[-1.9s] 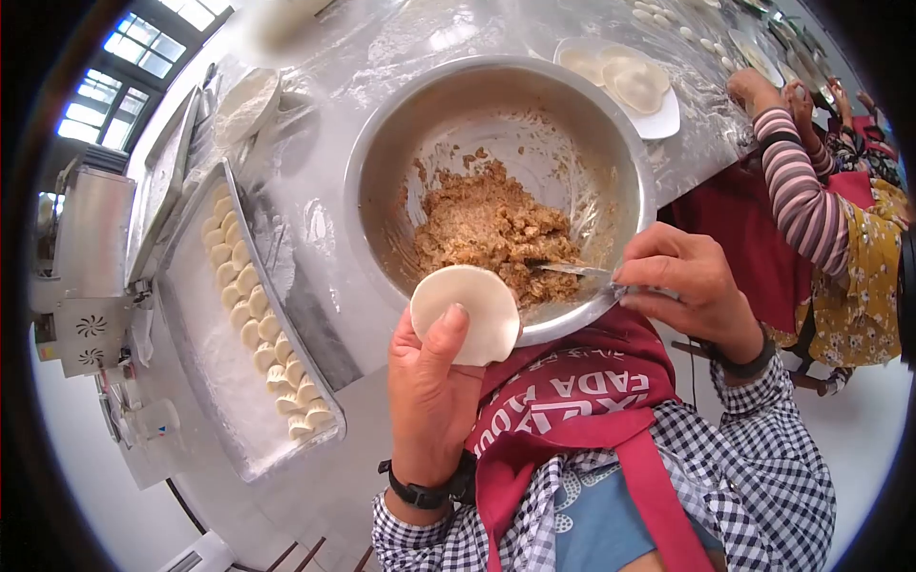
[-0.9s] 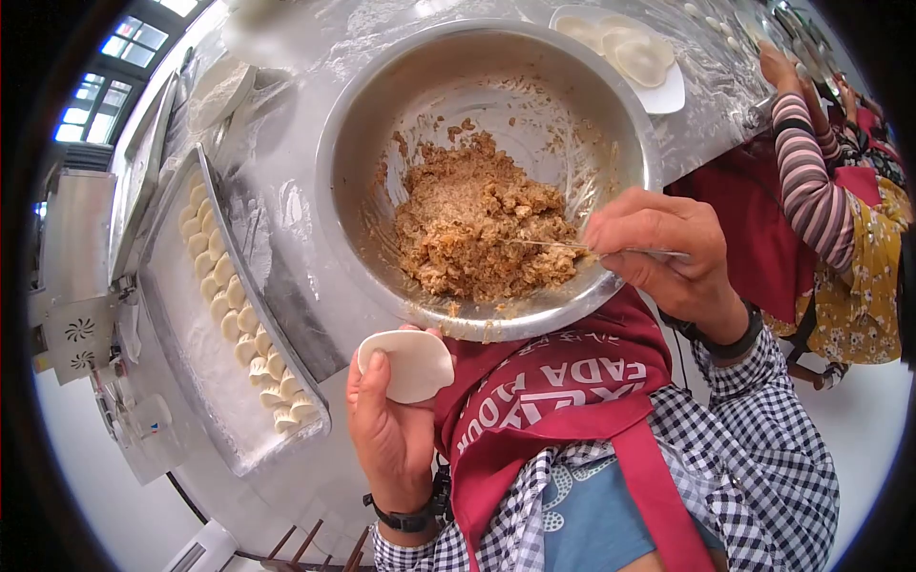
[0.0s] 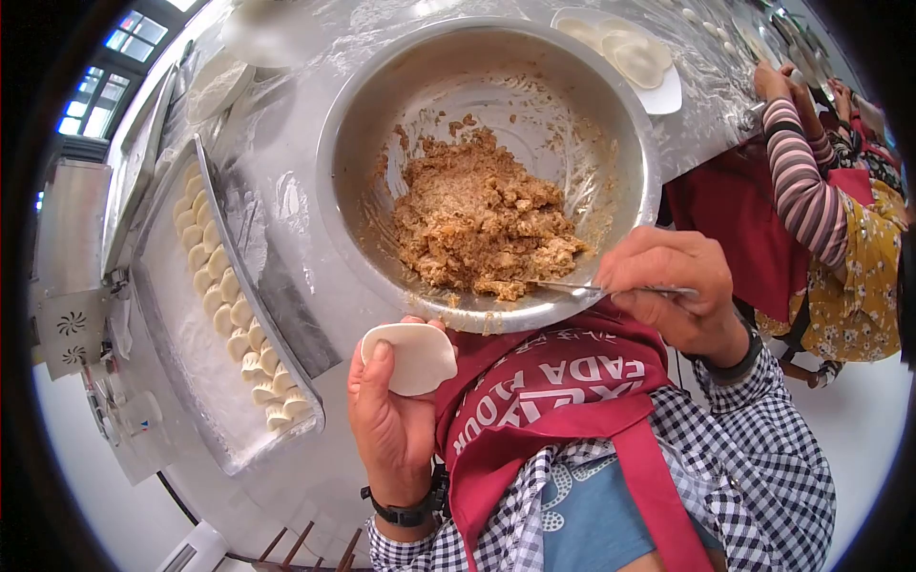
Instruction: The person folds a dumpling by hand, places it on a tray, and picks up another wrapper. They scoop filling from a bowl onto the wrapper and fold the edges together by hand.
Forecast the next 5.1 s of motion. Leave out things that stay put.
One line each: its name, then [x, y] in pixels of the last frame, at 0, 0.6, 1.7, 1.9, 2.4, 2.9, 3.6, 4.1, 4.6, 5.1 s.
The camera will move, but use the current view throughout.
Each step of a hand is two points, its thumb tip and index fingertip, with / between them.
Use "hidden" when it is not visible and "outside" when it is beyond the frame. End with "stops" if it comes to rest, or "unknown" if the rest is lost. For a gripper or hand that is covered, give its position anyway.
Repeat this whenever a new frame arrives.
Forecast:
round white dumpling wrapper: [411, 357] [424, 375] [466, 365] [465, 366] [460, 360] [463, 360] [464, 368] [462, 368] [458, 361] [470, 362]
flat metal filling spatula: [594, 287] [556, 264] [546, 365] [532, 375] [561, 288] [569, 297] [548, 368] [543, 356] [550, 324] [571, 328]
left hand: [377, 347]/[394, 326] [385, 362]/[408, 344] [420, 345]/[452, 314] [419, 352]/[455, 320] [414, 343]/[440, 309] [416, 341]/[441, 307] [415, 344]/[447, 309] [414, 347]/[441, 312] [409, 345]/[435, 311] [427, 346]/[450, 310]
right hand: [617, 293]/[616, 283] [571, 269]/[563, 256] [597, 390]/[591, 382] [599, 398]/[585, 384] [598, 307]/[596, 298] [599, 302]/[601, 295] [604, 384]/[598, 380] [594, 367]/[592, 363] [599, 334]/[596, 326] [619, 347]/[622, 340]

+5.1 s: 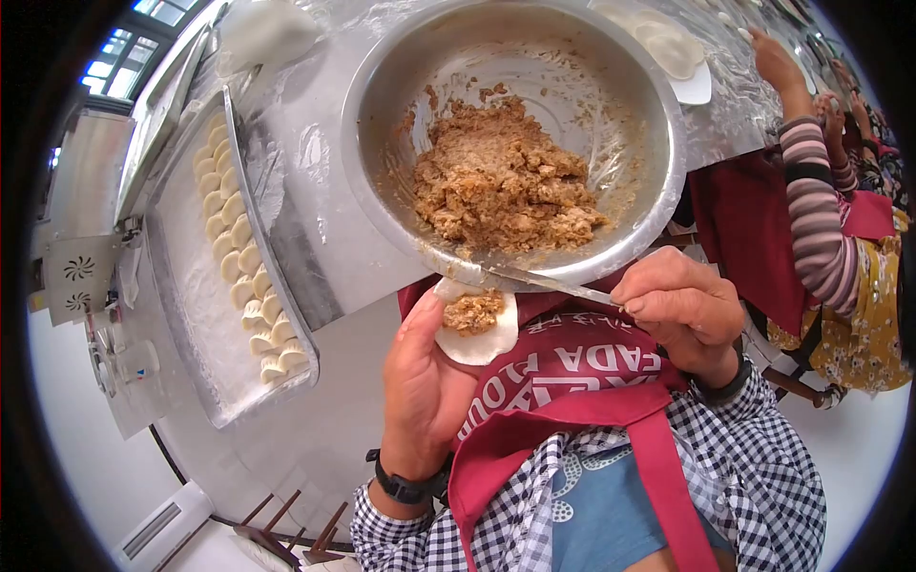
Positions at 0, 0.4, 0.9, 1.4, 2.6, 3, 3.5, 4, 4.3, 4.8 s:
round white dumpling wrapper: [475, 322] [475, 325] [464, 340] [474, 339] [495, 270] [508, 281] [525, 299] [507, 297] [526, 295] [524, 282]
flat metal filling spatula: [584, 292] [575, 319] [568, 312] [563, 306] [626, 227] [697, 253] stops
left hand: [432, 298]/[460, 267] [432, 301]/[466, 273] [419, 319]/[456, 296] [422, 314]/[464, 300] [433, 242]/[481, 205] [443, 254]/[493, 221] [561, 331]/[537, 236] [533, 328]/[503, 256] [552, 324]/[517, 256] [548, 296]/[504, 225]
right hand: [632, 317]/[637, 308] [627, 342]/[632, 330] [639, 316]/[633, 303] [612, 290]/[596, 283] [649, 317]/[660, 279] [560, 317]/[566, 298] [556, 301]/[577, 264] [573, 298]/[589, 250] [573, 325]/[587, 261] [551, 290]/[578, 244]

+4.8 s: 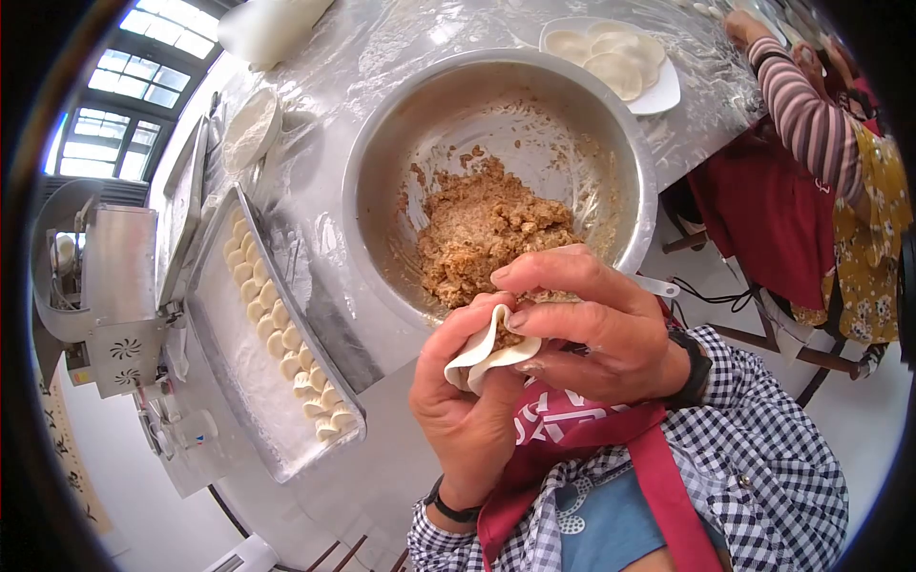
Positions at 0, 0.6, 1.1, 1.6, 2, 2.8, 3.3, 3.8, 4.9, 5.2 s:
round white dumpling wrapper: [492, 352] [497, 357] [495, 356] [499, 368] [503, 364] [505, 359] [503, 355] [504, 348] stops
left hand: [513, 360]/[475, 306] [528, 362]/[488, 309] [530, 363]/[484, 306] [530, 368]/[491, 309] [529, 367]/[496, 304] [526, 366]/[494, 305] [518, 357]/[495, 304] [517, 354]/[494, 299] [513, 358]/[499, 302] [524, 349]/[499, 295]
right hand: [519, 352]/[526, 318] [514, 353]/[518, 303] [519, 370]/[529, 341] [520, 368]/[524, 342] [520, 377]/[526, 345] [520, 376]/[525, 338] [516, 357]/[525, 333] [519, 366]/[524, 334] [517, 358]/[524, 331] [518, 348]/[522, 325]

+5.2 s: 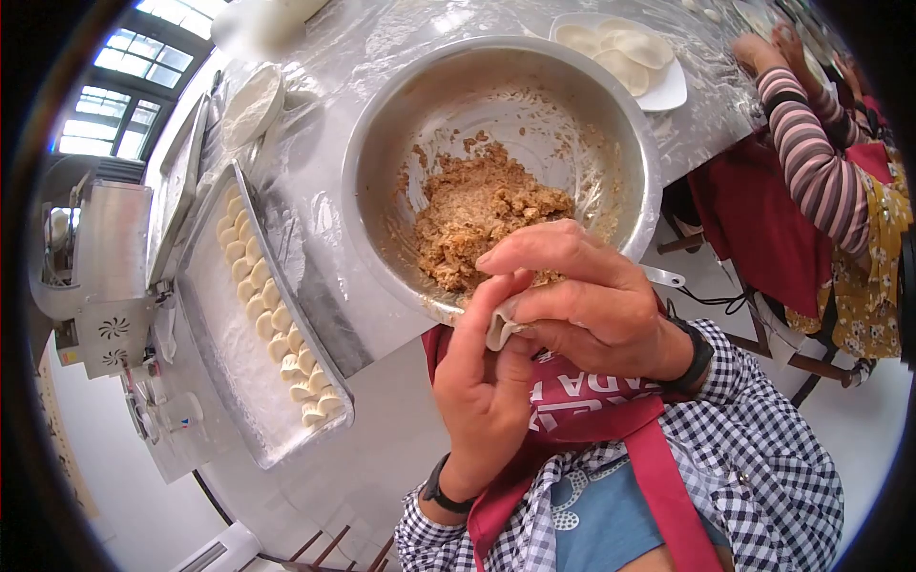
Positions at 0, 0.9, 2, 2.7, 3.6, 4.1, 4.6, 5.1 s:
round white dumpling wrapper: [507, 326] [511, 321] [521, 336] [548, 337] [547, 337] [518, 348] [515, 333] [517, 338]
left hand: [525, 333]/[502, 276] [522, 334]/[505, 281] [487, 333]/[515, 293] [460, 334]/[525, 302] [458, 327]/[527, 291] [489, 336]/[510, 301] [475, 335]/[502, 292] [464, 327]/[494, 279]
right hand: [520, 330]/[525, 306] [524, 342]/[532, 315] [526, 351]/[525, 332] [530, 347]/[533, 335] [522, 347]/[515, 330] [523, 358]/[518, 333] [514, 359]/[507, 327] [511, 366]/[503, 329]

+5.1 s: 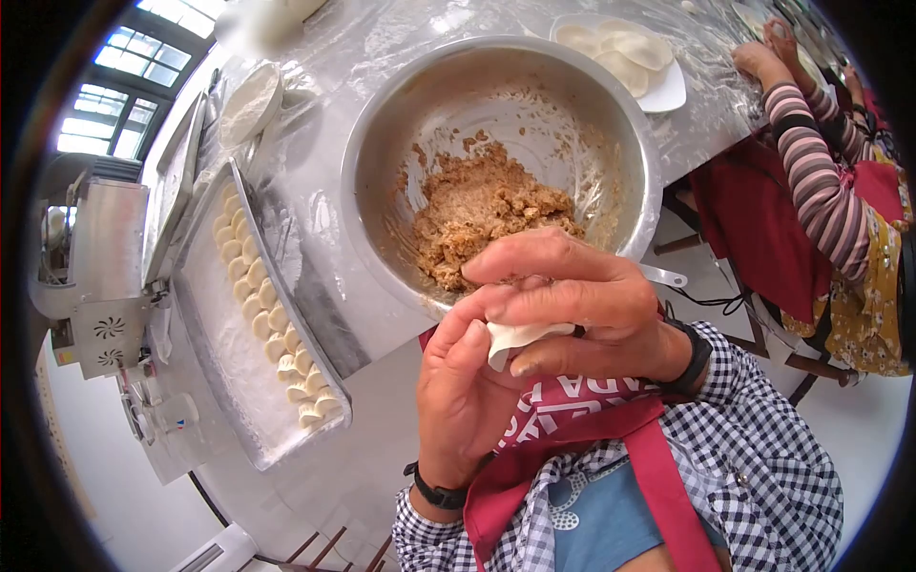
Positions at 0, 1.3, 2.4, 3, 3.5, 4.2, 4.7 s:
round white dumpling wrapper: [521, 337] [491, 340] [499, 349] [515, 334] [509, 348] [517, 346] [520, 352]
left hand: [467, 327]/[496, 277] [447, 320]/[490, 276] [432, 313]/[503, 280] [443, 322]/[511, 279] [460, 328]/[521, 285] [463, 330]/[538, 298] [462, 330]/[546, 307]
right hand: [515, 365]/[509, 328] [499, 363]/[483, 317] [504, 367]/[497, 331] [513, 360]/[527, 355] [518, 360]/[524, 350] [520, 368]/[516, 354] [529, 381]/[534, 368]

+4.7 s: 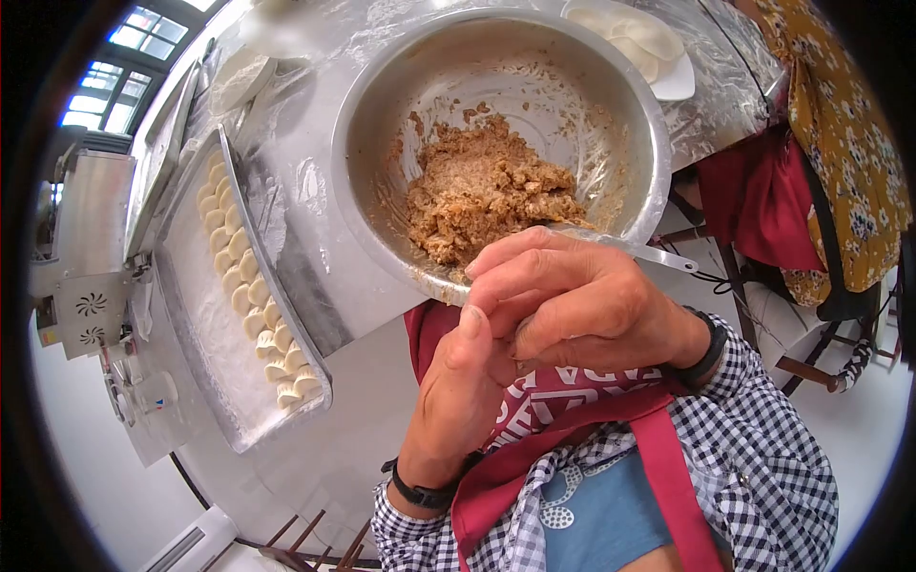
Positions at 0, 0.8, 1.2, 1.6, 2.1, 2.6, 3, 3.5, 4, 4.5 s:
round white dumpling wrapper: [521, 329] [524, 320] [491, 312] [497, 323] [501, 325] [461, 335] [471, 327] [463, 351] [347, 385] [274, 403]
left hand: [460, 301]/[548, 282] [434, 290]/[521, 261] [412, 278]/[498, 243] [426, 281]/[504, 240] [424, 281]/[495, 243] [424, 287]/[477, 255] [418, 292]/[478, 253] [399, 307]/[472, 269] [424, 317]/[497, 275] [282, 408]/[265, 368]
right hand: [529, 361]/[536, 347] [516, 333]/[511, 315] [509, 331]/[511, 298] [502, 317]/[493, 283] [490, 344]/[485, 282] [468, 336]/[447, 295] [457, 335]/[440, 286] [473, 341]/[452, 319] [489, 371]/[472, 350] [522, 414]/[514, 377]

